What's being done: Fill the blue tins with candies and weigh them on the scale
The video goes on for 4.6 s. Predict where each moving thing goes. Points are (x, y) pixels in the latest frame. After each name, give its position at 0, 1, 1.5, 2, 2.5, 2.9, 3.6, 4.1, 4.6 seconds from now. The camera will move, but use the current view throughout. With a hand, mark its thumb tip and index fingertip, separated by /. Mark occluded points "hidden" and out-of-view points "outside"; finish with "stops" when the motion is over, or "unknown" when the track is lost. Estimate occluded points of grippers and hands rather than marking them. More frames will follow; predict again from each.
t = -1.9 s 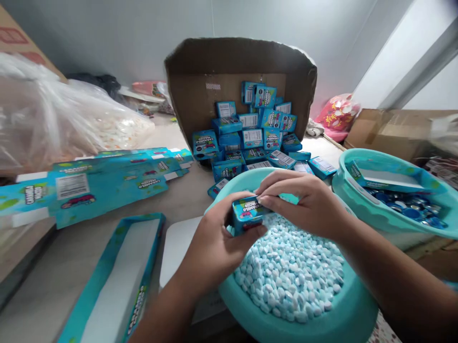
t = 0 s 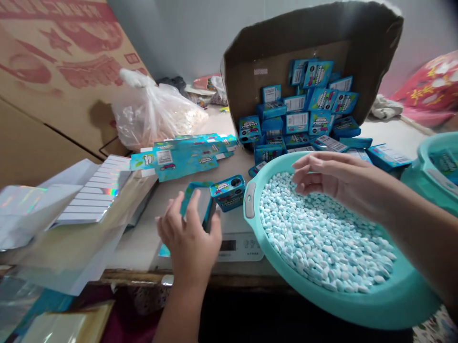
blue candy tin: (229, 193) (229, 193) (229, 193) (229, 193) (229, 193) (229, 193) (250, 171) (264, 174) (217, 184)
white digital scale: (237, 232) (237, 232) (237, 227) (226, 227) stops
left hand: (212, 211)/(188, 192) (200, 229)/(189, 216) (253, 248)/(216, 214) (170, 202)/(158, 186) (123, 181)/(154, 176) (131, 184)/(166, 179) (243, 192)/(257, 175) (254, 192)/(275, 171) (212, 188)/(208, 179)
right hand: (306, 159)/(295, 168) (304, 165)/(299, 171) (277, 189)/(280, 195) (276, 232)/(266, 209) (274, 217)/(277, 217) (274, 208)/(276, 209) (290, 158)/(278, 169) (295, 156)/(284, 171) (301, 157)/(293, 157)

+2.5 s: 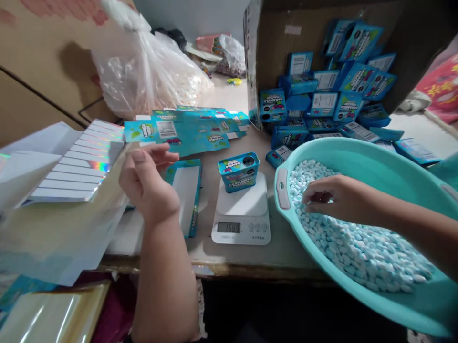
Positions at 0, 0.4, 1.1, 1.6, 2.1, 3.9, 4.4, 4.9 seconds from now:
blue candy tin: (239, 172) (239, 172) (300, 152) (321, 157) (243, 166) (244, 175) stops
left hand: (129, 149)/(166, 148) (143, 154)/(183, 153) (282, 177)/(318, 157) (296, 179)/(346, 154) (238, 170)/(230, 159) (192, 148)/(209, 150) (193, 152)/(205, 152) (191, 153)/(204, 154)
right hand: (305, 208)/(306, 208) (306, 198)/(305, 199) (334, 143)/(322, 153) (342, 140)/(330, 157) (355, 141)/(338, 141) (309, 190)/(310, 188) unknown

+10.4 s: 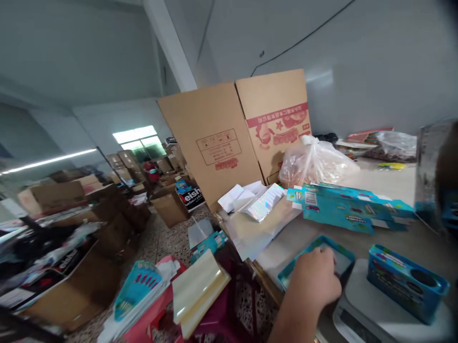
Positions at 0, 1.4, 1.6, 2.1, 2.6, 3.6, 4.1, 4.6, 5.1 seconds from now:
blue candy tin: (404, 283) (331, 222) (337, 229) (336, 233) (332, 232) stops
left hand: (340, 277)/(340, 264) (348, 223)/(340, 217) (352, 231)/(346, 225) (351, 243)/(342, 234) (351, 245)/(337, 226) outside outside outside outside

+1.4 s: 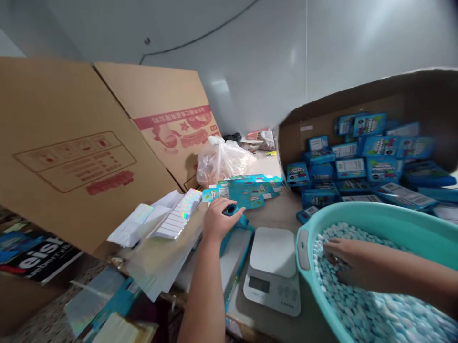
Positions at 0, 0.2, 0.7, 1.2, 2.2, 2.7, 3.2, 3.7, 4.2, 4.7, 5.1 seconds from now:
blue candy tin: (232, 212) (238, 216) (240, 219) (238, 220) stops
blue candy tin: (298, 174) (298, 174) (298, 174) (298, 174) (298, 174) (308, 178) (326, 186) (329, 219) (337, 213) (351, 222) (349, 224)
left hand: (242, 208)/(238, 205) (247, 213)/(243, 210) (251, 221)/(244, 217) (250, 224)/(240, 213) (302, 179)/(301, 172) (301, 183)/(301, 179) (320, 178)/(306, 178) (311, 196)/(310, 205) (354, 223)/(324, 209) (360, 233)/(335, 217) (358, 234)/(336, 219)

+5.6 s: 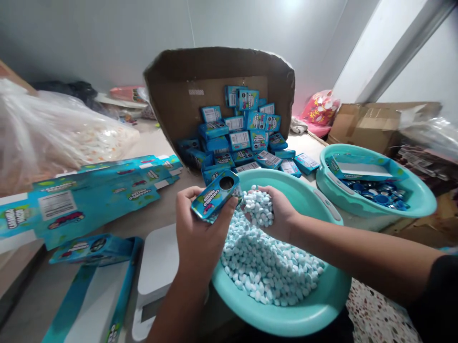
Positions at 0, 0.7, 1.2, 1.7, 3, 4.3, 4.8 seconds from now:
blue candy tin: (215, 196) (249, 216) (258, 222) (257, 222) (254, 222) (252, 220) (253, 217)
handful of blue and white candies: (258, 207) (282, 184) (281, 186) (279, 188) (277, 196) (263, 213) hidden
left hand: (233, 198)/(208, 195) (258, 224)/(247, 209) (263, 234)/(256, 220) (262, 234)/(255, 218) (260, 233)/(253, 218) (259, 232)/(253, 210) (255, 228)/(256, 210)
right hand: (255, 189)/(251, 191) (283, 169)/(279, 168) (280, 169)/(276, 169) (279, 169)/(274, 169) (277, 171)/(279, 182) (278, 167)/(279, 196) (266, 180)/(264, 187)

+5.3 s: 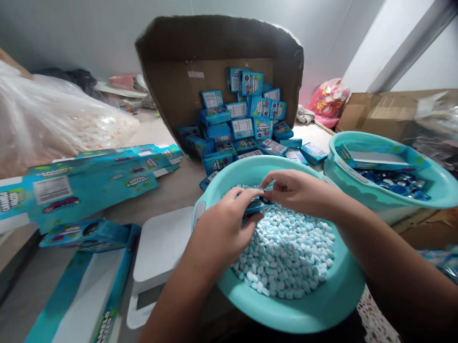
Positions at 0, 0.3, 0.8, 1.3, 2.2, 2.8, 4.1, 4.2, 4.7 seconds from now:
blue candy tin: (254, 205) (254, 201) (233, 188) (234, 186) (219, 178) (256, 200) (259, 208) (258, 208) (254, 208)
handful of blue and white candies: hidden hidden hidden hidden (256, 192) (278, 168) (279, 172) (279, 175) (268, 185)
left hand: (258, 214)/(264, 195) (255, 213)/(253, 185) (243, 192)/(225, 169) (242, 193)/(225, 168) (236, 185)/(196, 154) (261, 208)/(254, 182) (263, 219)/(256, 213) (263, 219)/(253, 214) (263, 217)/(258, 205)
right hand: (262, 193)/(261, 193) (260, 190)/(255, 189) (252, 184)/(258, 191) (232, 220)/(225, 225) (254, 180)/(250, 178) (278, 155)/(272, 153) (277, 155)/(276, 159) (277, 156)/(274, 158) (273, 155)/(274, 167)

